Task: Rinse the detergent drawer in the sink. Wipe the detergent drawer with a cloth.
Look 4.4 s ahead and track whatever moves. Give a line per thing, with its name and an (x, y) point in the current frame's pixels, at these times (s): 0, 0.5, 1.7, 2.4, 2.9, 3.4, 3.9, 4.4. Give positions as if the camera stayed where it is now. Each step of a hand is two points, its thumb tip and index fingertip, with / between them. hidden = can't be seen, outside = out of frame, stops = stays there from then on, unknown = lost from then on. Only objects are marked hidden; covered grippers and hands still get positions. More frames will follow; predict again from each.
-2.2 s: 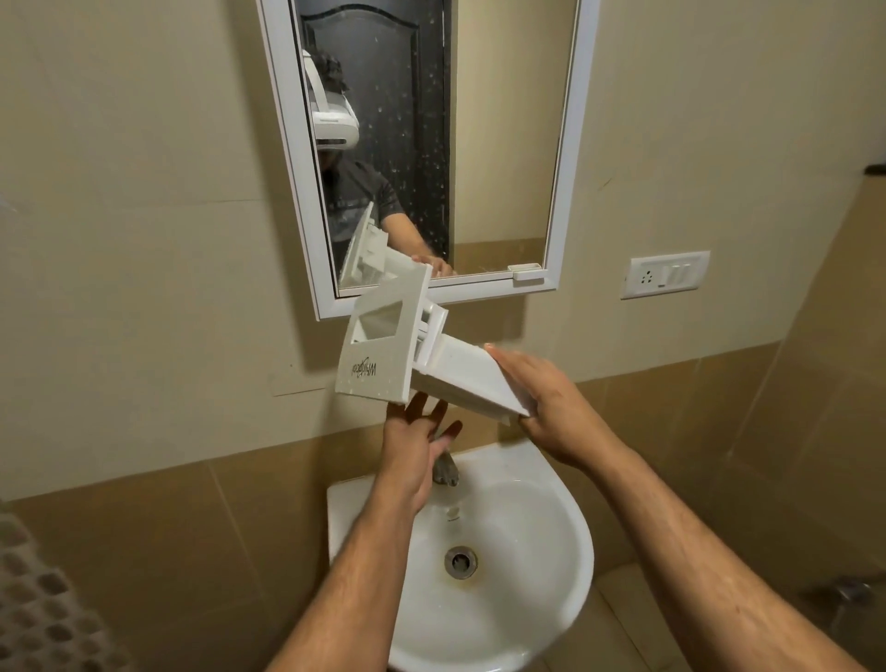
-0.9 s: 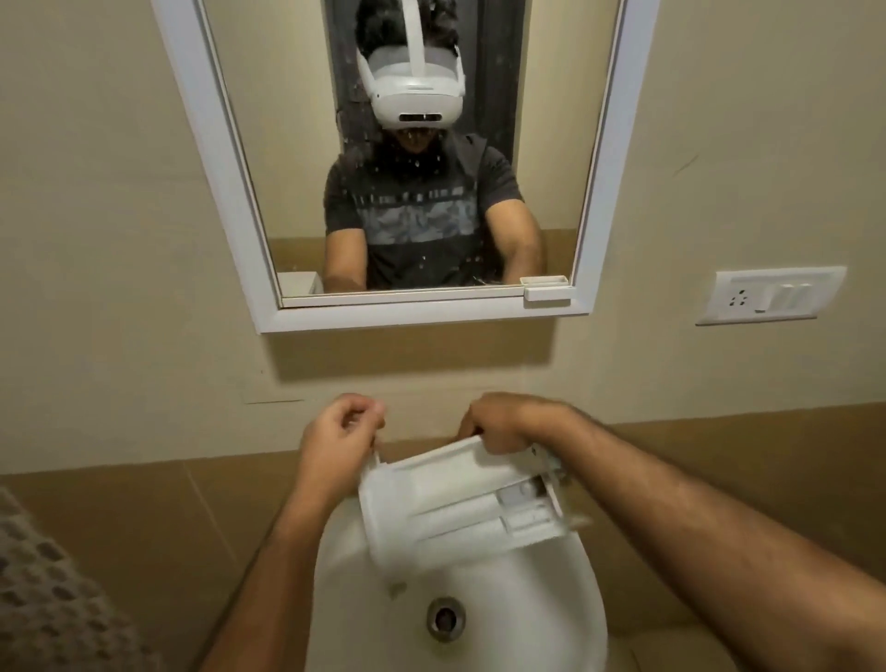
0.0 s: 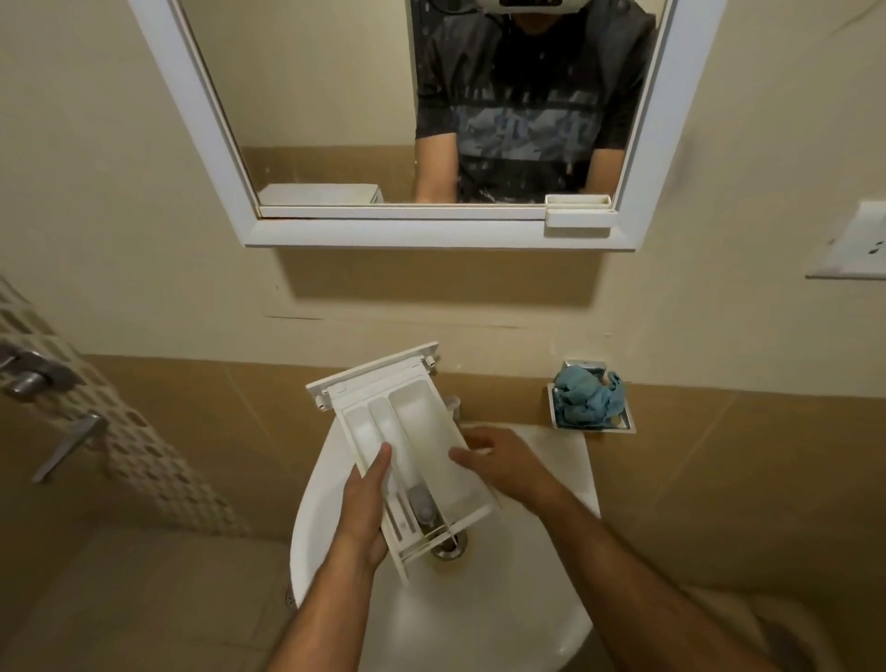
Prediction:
white detergent drawer: (411, 457) (388, 461) (304, 565) (353, 539) (401, 527) (408, 521) (383, 504) (407, 537)
blue cloth: (588, 396) (568, 400) (167, 406) (271, 388) (432, 383) (472, 386) (460, 405) (335, 418)
left hand: (390, 446)/(400, 444) (360, 445)/(365, 439) (283, 519)/(283, 484) (322, 544)/(324, 494) (381, 535)/(369, 483) (386, 529)/(375, 481) (367, 516)/(356, 473) (391, 535)/(378, 484)
right hand: (453, 451)/(450, 441) (576, 404)/(573, 385) (216, 390)/(209, 354) (306, 407)/(299, 363) (448, 404)/(451, 368) (497, 400)/(486, 367) (466, 415)/(472, 380) (368, 435)/(361, 397)

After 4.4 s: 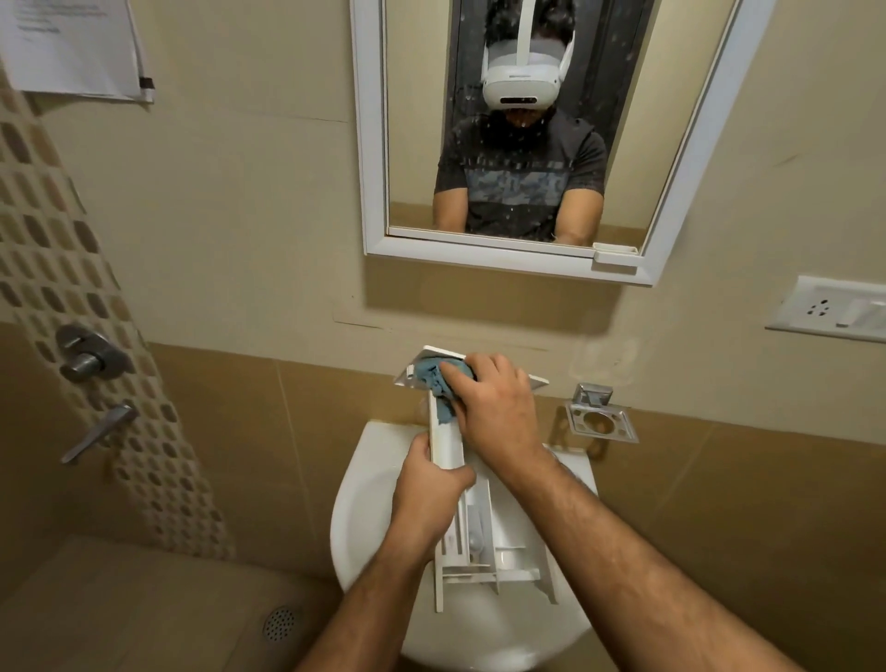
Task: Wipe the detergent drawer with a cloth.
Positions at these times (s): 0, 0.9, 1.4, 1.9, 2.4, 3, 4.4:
white detergent drawer: (482, 478) (477, 469) (481, 462) (496, 467) (483, 459) (480, 451) (456, 451)
blue cloth: (439, 378) (493, 388) (456, 368) (450, 373) (505, 383) (507, 370) (517, 474)
left hand: (471, 474)/(458, 438) (464, 473)/(446, 434) (471, 463)/(452, 429) (486, 462)/(466, 425) (470, 463)/(448, 426) (470, 457)/(448, 424) (448, 461)/(423, 430)
right hand: (451, 401)/(450, 370) (495, 409)/(491, 385) (466, 399)/(458, 378) (455, 401)/(445, 376) (523, 396)/(507, 368) (506, 377)/(504, 362) (506, 468)/(513, 473)

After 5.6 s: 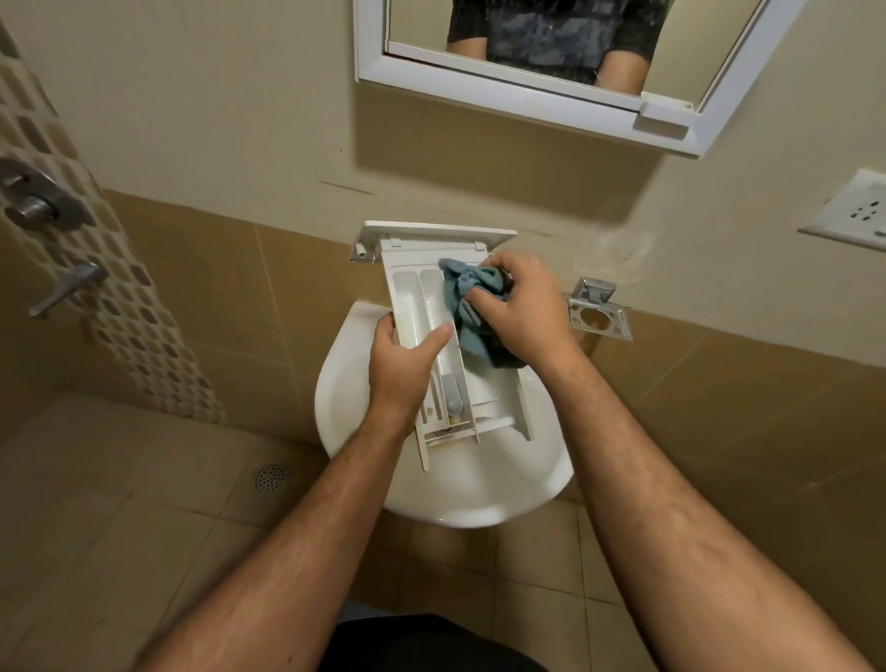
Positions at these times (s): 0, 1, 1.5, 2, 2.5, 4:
white detergent drawer: (450, 333) (446, 308) (419, 311) (437, 311) (430, 306) (431, 307)
blue cloth: (475, 308) (462, 277) (445, 352) (454, 295) (452, 356) (435, 337)
left hand: (446, 325)/(419, 310) (443, 307)/(426, 291) (409, 320)/(396, 302) (427, 322)/(411, 301) (416, 318)/(399, 295) (378, 301)/(405, 309)
right hand: (472, 289)/(480, 274) (480, 277)/(470, 275) (470, 378)/(466, 379) (476, 287)/(467, 288) (480, 391)/(472, 391) (439, 345)/(444, 330)

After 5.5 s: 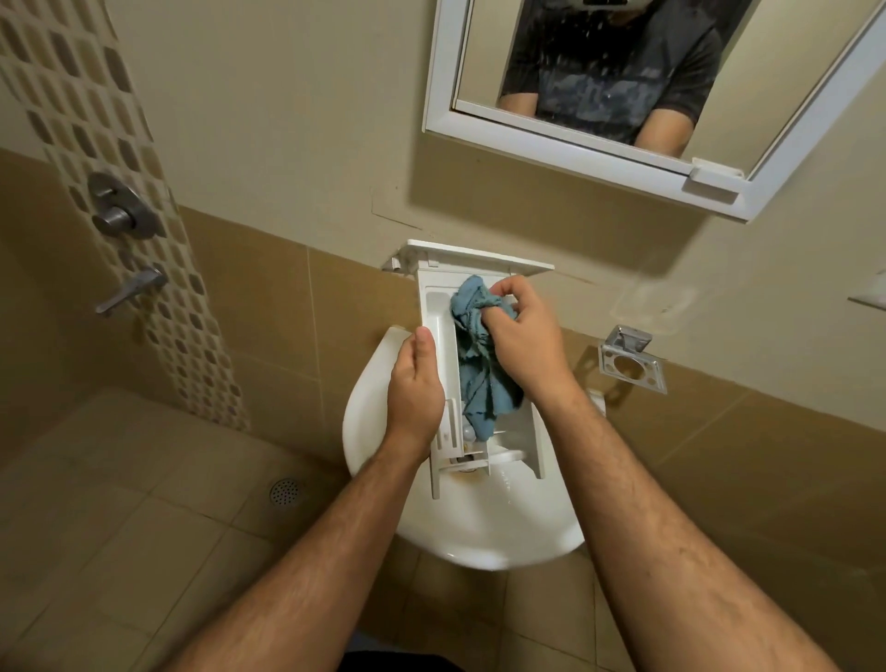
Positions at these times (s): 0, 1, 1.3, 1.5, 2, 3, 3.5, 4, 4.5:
white detergent drawer: (473, 358) (469, 367) (485, 374) (486, 367) (495, 357) (481, 357) (464, 337) (459, 354) (479, 359)
blue cloth: (480, 353) (465, 342) (499, 391) (501, 388) (507, 374) (488, 422) (472, 373) (467, 418) (504, 384)
left hand: (426, 337)/(435, 330) (432, 342)/(445, 339) (447, 350)/(457, 340) (448, 343)/(457, 337) (454, 325)/(467, 321) (441, 341)/(456, 343) (424, 323)/(442, 339) (418, 329)/(431, 330) (423, 331)/(426, 329)
right hand: (485, 304)/(483, 302) (462, 340)/(458, 310) (465, 357)/(464, 329) (464, 357)/(463, 323) (479, 326)/(476, 325) (469, 374)/(468, 377) (470, 376)/(461, 363) (452, 440)/(449, 434) (508, 348)/(501, 357)

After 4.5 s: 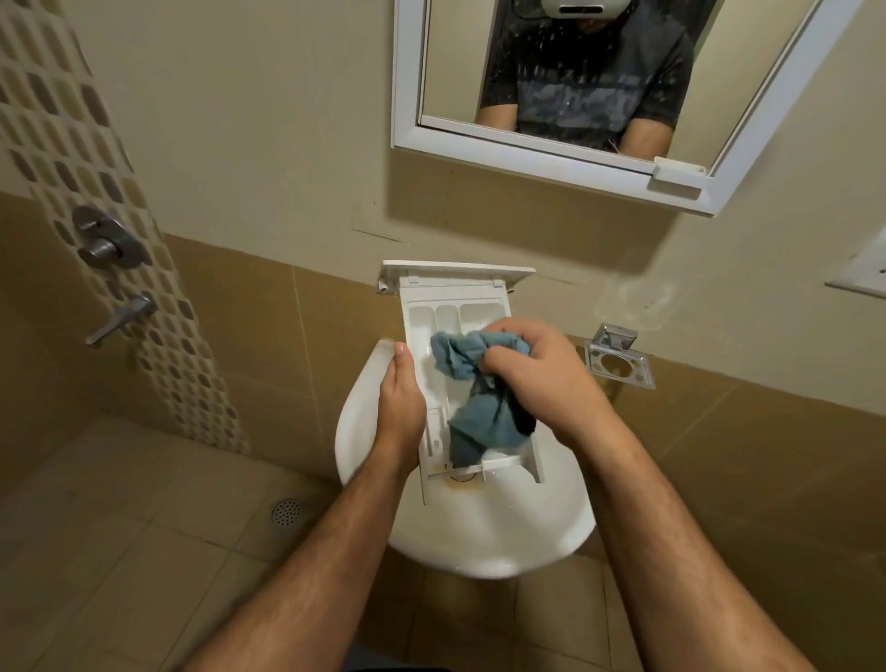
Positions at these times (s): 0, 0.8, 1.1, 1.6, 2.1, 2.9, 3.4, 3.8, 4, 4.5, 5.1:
white detergent drawer: (461, 367) (472, 363) (477, 352) (470, 360) (470, 368) (462, 362) (460, 365) (455, 359) (459, 364) (444, 365) (437, 355)
blue cloth: (480, 391) (418, 356) (419, 362) (431, 453) (454, 335) (429, 348) (431, 367) (423, 411) (427, 420) (429, 426) (414, 403)
left hand: (402, 342)/(408, 340) (407, 339)/(448, 345) (376, 335)/(446, 343) (423, 334)/(441, 338) (443, 350)/(453, 339) (429, 344)/(440, 323) (427, 351)/(433, 321) (404, 340)/(413, 334) (415, 346)/(422, 341) (417, 333)/(435, 358) (407, 312)/(423, 343)
right hand: (483, 355)/(476, 364) (408, 343)/(413, 356) (407, 348)/(415, 359) (412, 463)/(422, 461) (470, 300)/(475, 289) (432, 329)/(422, 302) (416, 355)/(420, 330) (411, 417)/(416, 399) (415, 423)/(422, 407) (428, 432)/(412, 397) (400, 447)/(425, 441)

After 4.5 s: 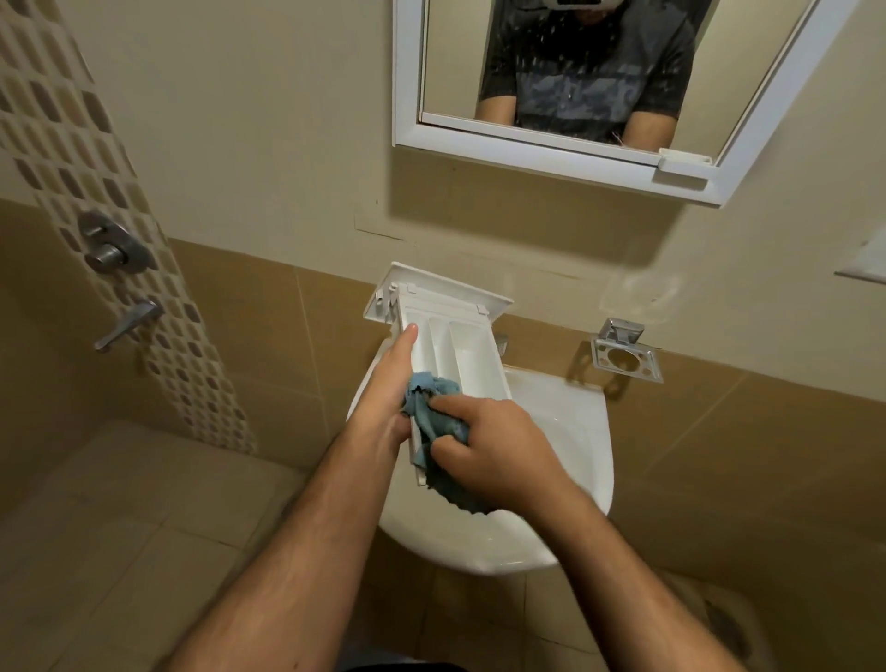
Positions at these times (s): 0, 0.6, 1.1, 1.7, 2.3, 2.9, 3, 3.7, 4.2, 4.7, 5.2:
white detergent drawer: (450, 363) (443, 353) (438, 348) (428, 345) (448, 358) (448, 347) (453, 345) (453, 345) (444, 328) (444, 324) (449, 336)
blue cloth: (436, 424) (421, 401) (416, 405) (449, 376) (526, 364) (523, 277) (486, 285) (490, 303) (495, 337) (493, 317) (487, 291)
left hand: (422, 331)/(441, 356) (412, 310)/(428, 341) (405, 308)/(413, 326) (420, 309)/(423, 324) (407, 325)/(428, 348) (438, 334)/(417, 335) (447, 333)/(427, 332) (456, 329)/(426, 318) (439, 313)/(417, 304) (438, 307)/(415, 298) (443, 318)/(419, 307)
right hand: (436, 430)/(419, 396) (408, 446)/(433, 439) (394, 448)/(415, 437) (436, 404)/(442, 366) (509, 382)/(517, 358) (513, 275)/(532, 227) (471, 277)/(484, 261) (490, 297)/(491, 299) (494, 332)/(495, 342) (489, 315)/(489, 315) (482, 287)/(482, 283)

